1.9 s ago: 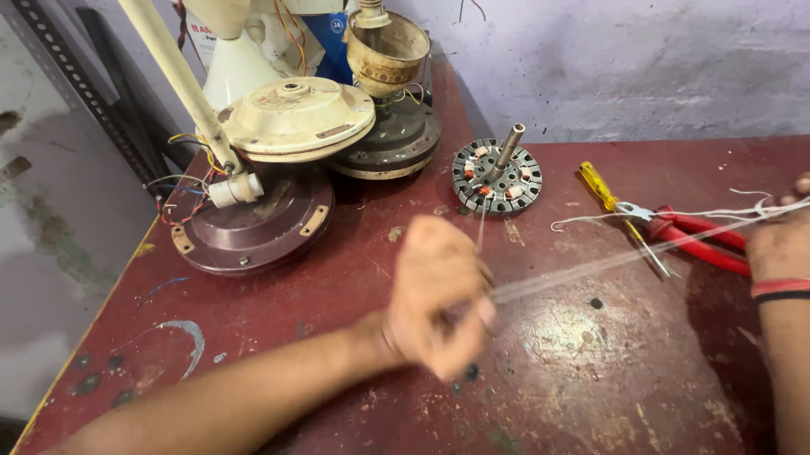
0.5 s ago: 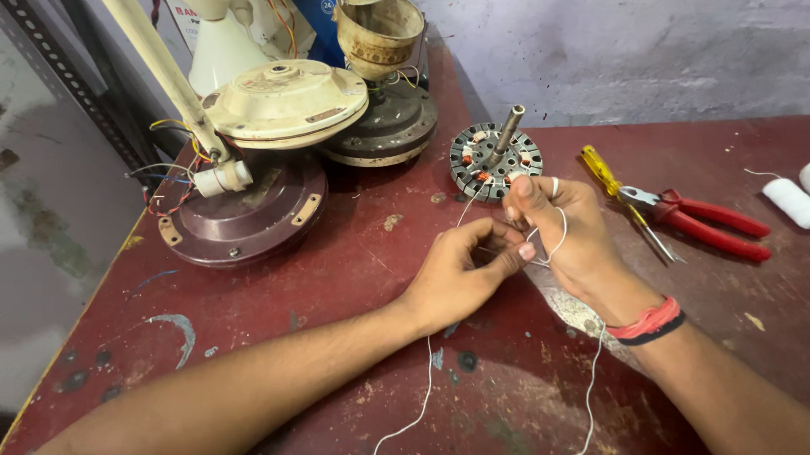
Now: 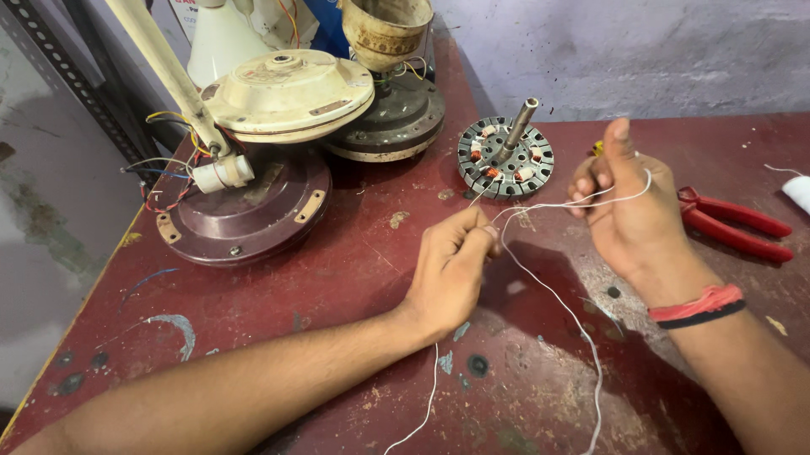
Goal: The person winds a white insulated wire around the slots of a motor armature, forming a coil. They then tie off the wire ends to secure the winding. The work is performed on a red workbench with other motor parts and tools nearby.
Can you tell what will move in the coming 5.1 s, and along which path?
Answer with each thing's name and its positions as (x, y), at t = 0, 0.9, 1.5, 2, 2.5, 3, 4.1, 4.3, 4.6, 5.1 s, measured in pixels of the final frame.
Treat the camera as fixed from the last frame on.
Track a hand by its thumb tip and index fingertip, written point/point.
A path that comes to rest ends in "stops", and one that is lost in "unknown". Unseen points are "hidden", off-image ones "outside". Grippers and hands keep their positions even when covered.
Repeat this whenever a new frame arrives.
white winding thread: (506, 243) (547, 271) (494, 241) (486, 232) (505, 207) (484, 232) (450, 346) (452, 340) (454, 329) (456, 324)
left hand: (487, 228)/(487, 252) (532, 242)/(524, 234) (483, 212)/(483, 235) (443, 207)/(449, 222) (494, 232)/(473, 176) (513, 223)/(511, 226) (532, 252)/(529, 231) (536, 265)/(533, 258) (514, 230)/(513, 237) (497, 219)/(495, 230)
right hand: (622, 127)/(612, 181) (522, 238)/(495, 199) (725, 89)/(684, 150) (744, 90)/(708, 155) (551, 165)/(537, 212) (524, 182)/(505, 214) (550, 171)/(495, 188) (555, 166)/(489, 191) (606, 140)/(524, 164) (509, 209)/(503, 203)

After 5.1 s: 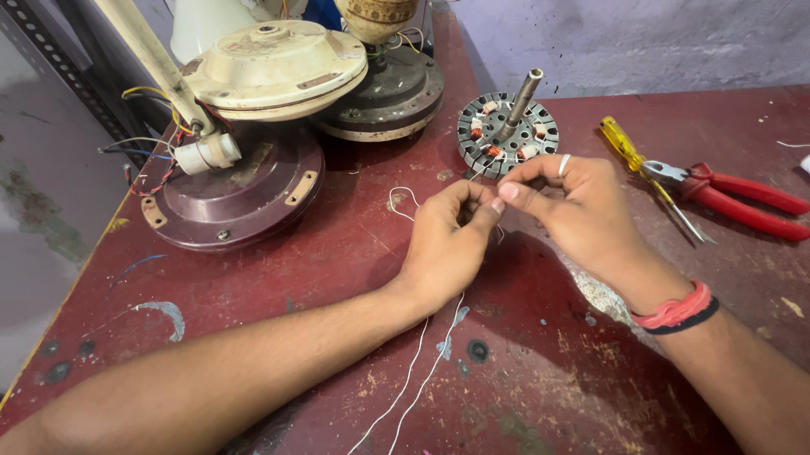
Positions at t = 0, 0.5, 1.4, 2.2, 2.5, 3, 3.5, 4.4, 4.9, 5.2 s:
white winding thread: (457, 308) (461, 291) (462, 290) (456, 312) (460, 303) (458, 309) (461, 306) (462, 301) (461, 303) (456, 316)
left hand: (499, 200)/(497, 212) (488, 194)/(492, 204) (474, 209)/(478, 214) (501, 217)/(499, 223) (497, 207)/(498, 217) (500, 212)/(504, 212) (500, 211)/(506, 215) (496, 211)/(502, 216) (502, 213)/(505, 217) (503, 217)/(503, 216)
right hand: (511, 190)/(505, 184) (521, 185)/(516, 165) (503, 218)/(495, 199) (520, 206)/(510, 207) (522, 213)/(514, 190) (524, 210)/(520, 204) (525, 220)/(515, 200) (525, 219)/(507, 199) (518, 220)/(514, 203) (525, 211)/(522, 214)

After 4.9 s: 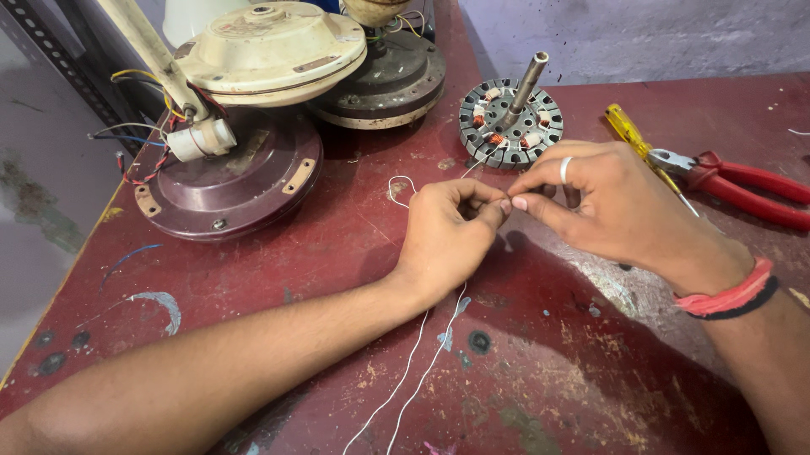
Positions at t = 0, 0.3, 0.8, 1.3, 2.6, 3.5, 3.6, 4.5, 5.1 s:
left hand: (503, 202)/(507, 206) (505, 207)/(505, 205) (500, 197)/(504, 201) (495, 189)/(507, 190) (497, 194)/(498, 203) (497, 189)/(497, 194) (497, 187)/(497, 192) (492, 190)/(494, 191) (496, 195)/(499, 190)
right hand: (520, 209)/(516, 193) (527, 201)/(524, 204) (530, 192)/(526, 185) (516, 203)/(512, 186) (523, 186)/(514, 189) (517, 204)/(517, 194) (519, 202)/(518, 194) (520, 200)/(517, 174) (521, 201)/(524, 184)

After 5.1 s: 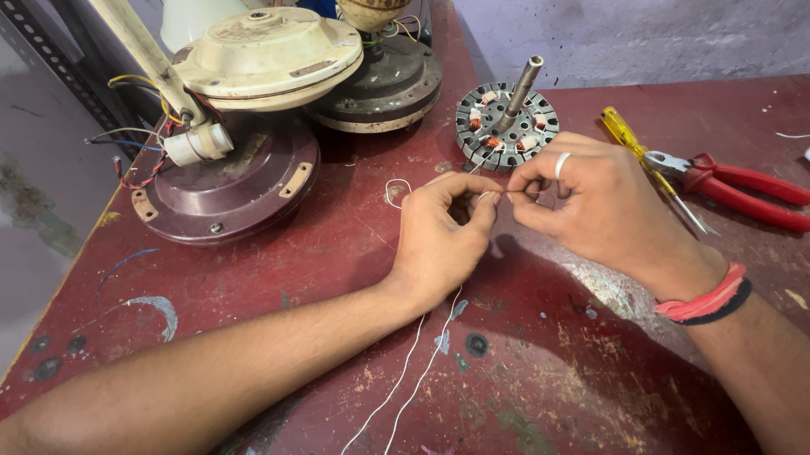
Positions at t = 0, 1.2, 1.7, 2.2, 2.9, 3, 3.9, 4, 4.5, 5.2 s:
left hand: (493, 198)/(496, 193) (484, 180)/(487, 192) (488, 194)/(486, 208) stops
right hand: (518, 204)/(521, 187) (527, 169)/(514, 163) (505, 187)/(501, 188) (504, 189)/(502, 195) (514, 173)/(495, 181) (515, 178)/(495, 177) (502, 183)/(493, 188) (499, 182)/(492, 188) (511, 188)/(496, 182) (513, 190)/(501, 185)

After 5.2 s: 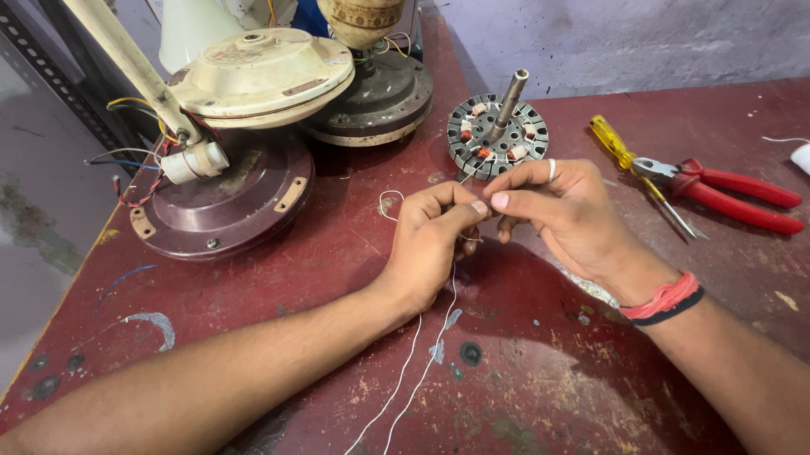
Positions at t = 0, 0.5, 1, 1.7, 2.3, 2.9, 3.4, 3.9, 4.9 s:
right hand: (505, 199)/(493, 194) (498, 196)/(487, 199) (499, 198)/(492, 189) (496, 196)/(493, 193) (516, 184)/(506, 189) (501, 186)/(498, 183) (530, 163)/(520, 160) (500, 189)/(490, 193) (493, 193)/(488, 180)

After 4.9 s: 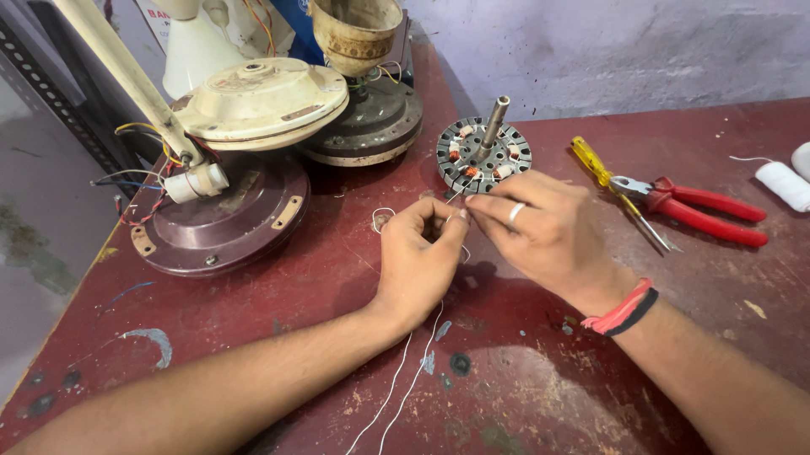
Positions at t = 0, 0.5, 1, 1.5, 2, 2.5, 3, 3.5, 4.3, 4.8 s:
white winding thread: (442, 310) (460, 254) (460, 256) (455, 253) stops
slotted motor armature with shaft: (483, 154) (483, 154) (483, 154) (483, 154) (483, 154) (480, 155) (506, 182) stops
left hand: (462, 213)/(464, 225) (436, 211)/(442, 201) (443, 195)/(430, 164) (444, 184)/(441, 178) (424, 166)/(421, 165) (417, 160)/(415, 163) (430, 173)/(426, 176) (438, 181)/(434, 186) stops
right hand: (480, 210)/(475, 198) (526, 172)/(523, 165) (478, 189)/(480, 177) (458, 192)/(458, 180) (519, 151)/(534, 142) (509, 163)/(521, 177) (551, 186)/(563, 202) (558, 144)/(572, 156) (506, 194)/(519, 191) (505, 198)/(513, 192)

